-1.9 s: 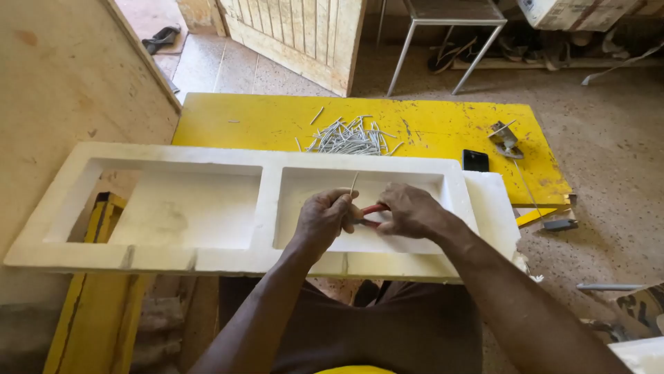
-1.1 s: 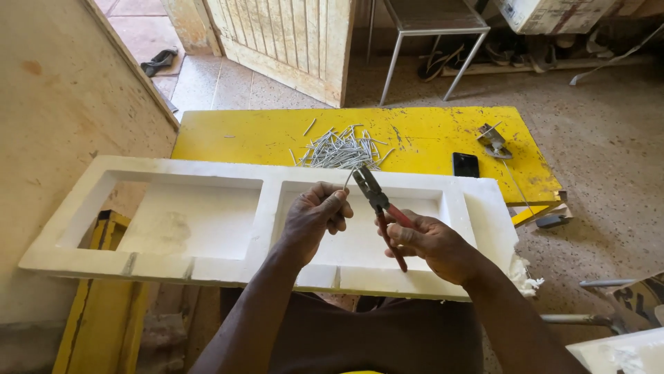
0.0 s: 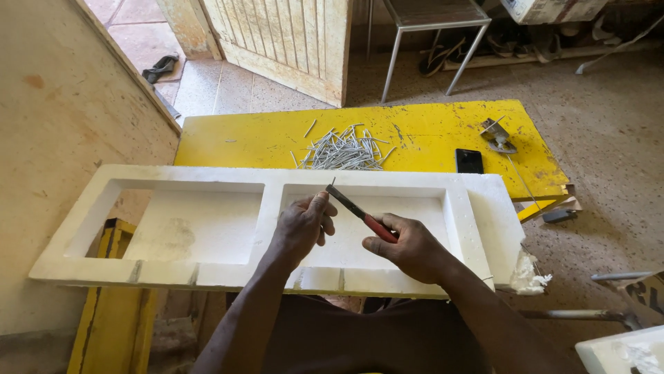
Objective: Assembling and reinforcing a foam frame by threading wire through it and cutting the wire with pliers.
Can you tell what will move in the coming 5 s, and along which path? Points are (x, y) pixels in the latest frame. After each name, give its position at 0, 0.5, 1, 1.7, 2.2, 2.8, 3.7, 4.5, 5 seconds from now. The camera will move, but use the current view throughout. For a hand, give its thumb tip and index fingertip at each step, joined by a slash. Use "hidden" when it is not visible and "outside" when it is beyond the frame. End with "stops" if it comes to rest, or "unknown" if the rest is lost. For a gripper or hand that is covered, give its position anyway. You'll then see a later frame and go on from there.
red-handled pliers: (364, 216) (362, 219) (367, 221) (369, 223) (376, 215) (376, 223) (365, 215) stops
short bent metal wire piece: (331, 187) (332, 192) (332, 196) (335, 197) (336, 194) (307, 171) (327, 191) stops
left hand: (324, 194)/(337, 214) (328, 196)/(331, 221) (321, 205)/(342, 206) (327, 212)/(343, 209) (327, 214)/(338, 189) (310, 180)/(324, 177) (322, 191)/(338, 197) (318, 192)/(340, 198) (319, 211)/(334, 198)
right hand: (365, 241)/(367, 224) (368, 240)/(366, 229) (368, 242)/(367, 248) (372, 242)/(370, 250) (373, 237)/(369, 238) (373, 251)/(370, 250) (364, 233)/(364, 227) (363, 238)/(363, 239) (368, 235)/(368, 219)

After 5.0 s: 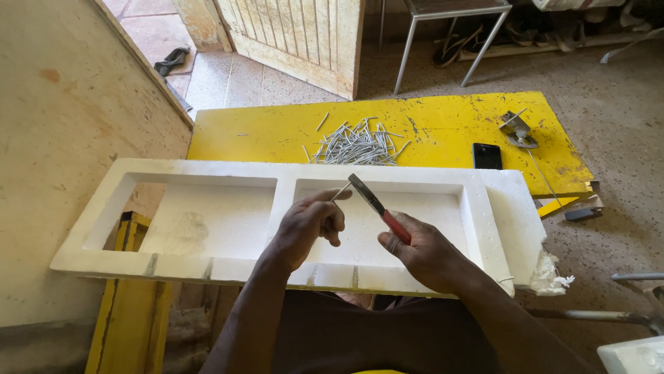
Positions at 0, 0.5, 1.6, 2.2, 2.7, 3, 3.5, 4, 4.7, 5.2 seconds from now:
red-handled pliers: (382, 211) (370, 213) stops
short bent metal wire piece: (341, 191) (337, 188) (502, 234) (496, 233) (496, 232) (492, 235) (490, 237) (493, 243) (489, 247) (485, 247)
left hand: (331, 207)/(346, 193) (327, 198)/(336, 199) (463, 261)/(463, 245) (459, 261)/(459, 246) (459, 260)/(458, 245) (460, 259)/(458, 245) (457, 261)/(456, 246) stops
right hand: (382, 233)/(381, 216) (377, 231)/(377, 217) (511, 226)/(510, 224) (502, 226)/(504, 226) (501, 229)/(509, 239) (498, 228)/(510, 243) (496, 230)/(510, 252) (500, 240)/(516, 255) (488, 246)/(504, 254) (485, 248)/(500, 254)

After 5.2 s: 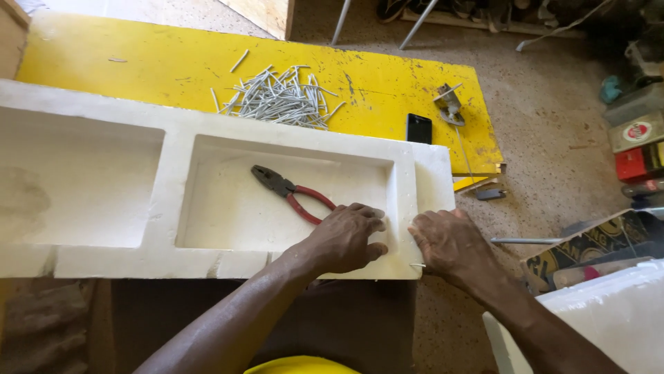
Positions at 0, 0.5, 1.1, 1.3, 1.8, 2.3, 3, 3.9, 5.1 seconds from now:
short bent metal wire piece: (411, 229) (414, 229) (416, 229) (417, 228) (420, 228) (420, 231) (417, 232) hidden (417, 214)
right hand: (411, 231)/(423, 236) (411, 223)/(429, 244) (410, 227)/(424, 242) (410, 229)/(424, 245) (431, 226)/(441, 240) (428, 223)/(443, 243) (419, 221)/(431, 245) (408, 228)/(425, 241) (420, 209)/(434, 228)

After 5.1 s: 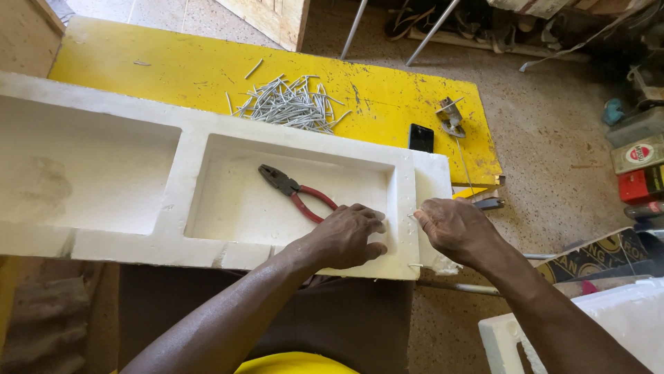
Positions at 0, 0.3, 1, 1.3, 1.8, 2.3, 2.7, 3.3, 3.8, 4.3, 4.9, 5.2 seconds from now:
short bent metal wire piece: (414, 216) (412, 215) (416, 215) (418, 215) (415, 215) (419, 211) (428, 205) (413, 196) (414, 198) (412, 195) (418, 186) (417, 188)
left hand: (383, 247)/(380, 231) (383, 249)/(380, 231) (383, 248)/(380, 232) (384, 249)/(381, 231) (382, 248)/(382, 232) (383, 248)/(381, 232) (382, 247)/(380, 232) (382, 248)/(380, 233) (382, 249)/(380, 231) (382, 247)/(380, 231) (414, 189)/(417, 182) (410, 193)/(416, 186)
right hand: (417, 210)/(430, 230) (413, 212)/(428, 229) (418, 214)/(431, 226) (417, 211)/(419, 218) (417, 211)/(422, 222) (414, 214)/(412, 214) (434, 193)/(423, 189) (417, 190)/(422, 194) (417, 192)/(412, 189) (419, 189)/(419, 183) (425, 184)/(425, 184) (426, 185)/(423, 185)

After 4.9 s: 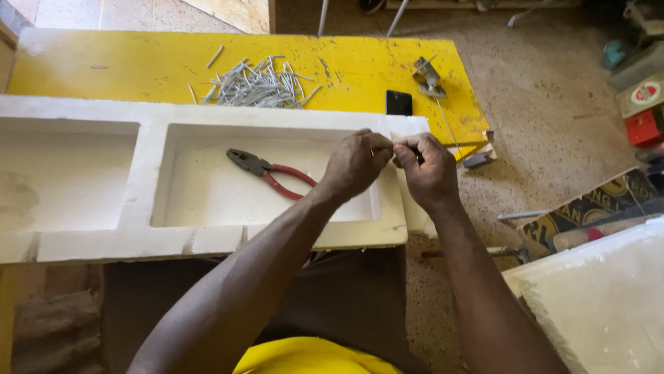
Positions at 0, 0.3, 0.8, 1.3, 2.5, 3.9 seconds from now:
red-handled pliers: (270, 170) (270, 170) (270, 170) (270, 170) (270, 170) (280, 180)
left hand: (392, 153)/(395, 146) (388, 158)/(394, 150) (392, 156)/(388, 155) (387, 158)/(385, 155) (333, 270)/(336, 218) (277, 193)/(282, 189)
right hand: (398, 144)/(400, 145) (400, 145)/(399, 147) (395, 149)/(396, 151) (395, 150)/(395, 152) (412, 221)/(407, 224) (419, 226)/(400, 220)

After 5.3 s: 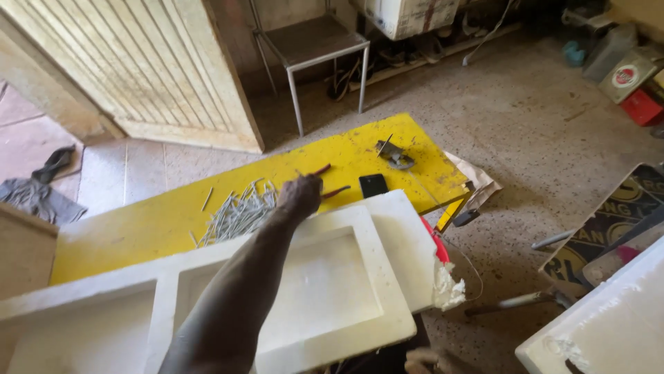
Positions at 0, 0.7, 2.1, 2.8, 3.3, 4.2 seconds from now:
red-handled pliers: (311, 187) (300, 198) stops
white foam frame with two openings: (169, 327) (151, 337) (180, 339) (164, 350) (164, 350) (184, 334)
short bent metal wire piece: hidden hidden (416, 296) (338, 330) hidden hidden
left hand: (322, 191)/(318, 188) outside/(195, 352) (254, 267)/(246, 248) (315, 354)/(319, 361) (297, 294)/(299, 293) (258, 232)/(251, 242)
right hand: (408, 358)/(408, 350) (413, 322)/(416, 297) (411, 294)/(405, 278) (330, 348)/(323, 330) (393, 311)/(383, 297) (380, 204)/(381, 198)

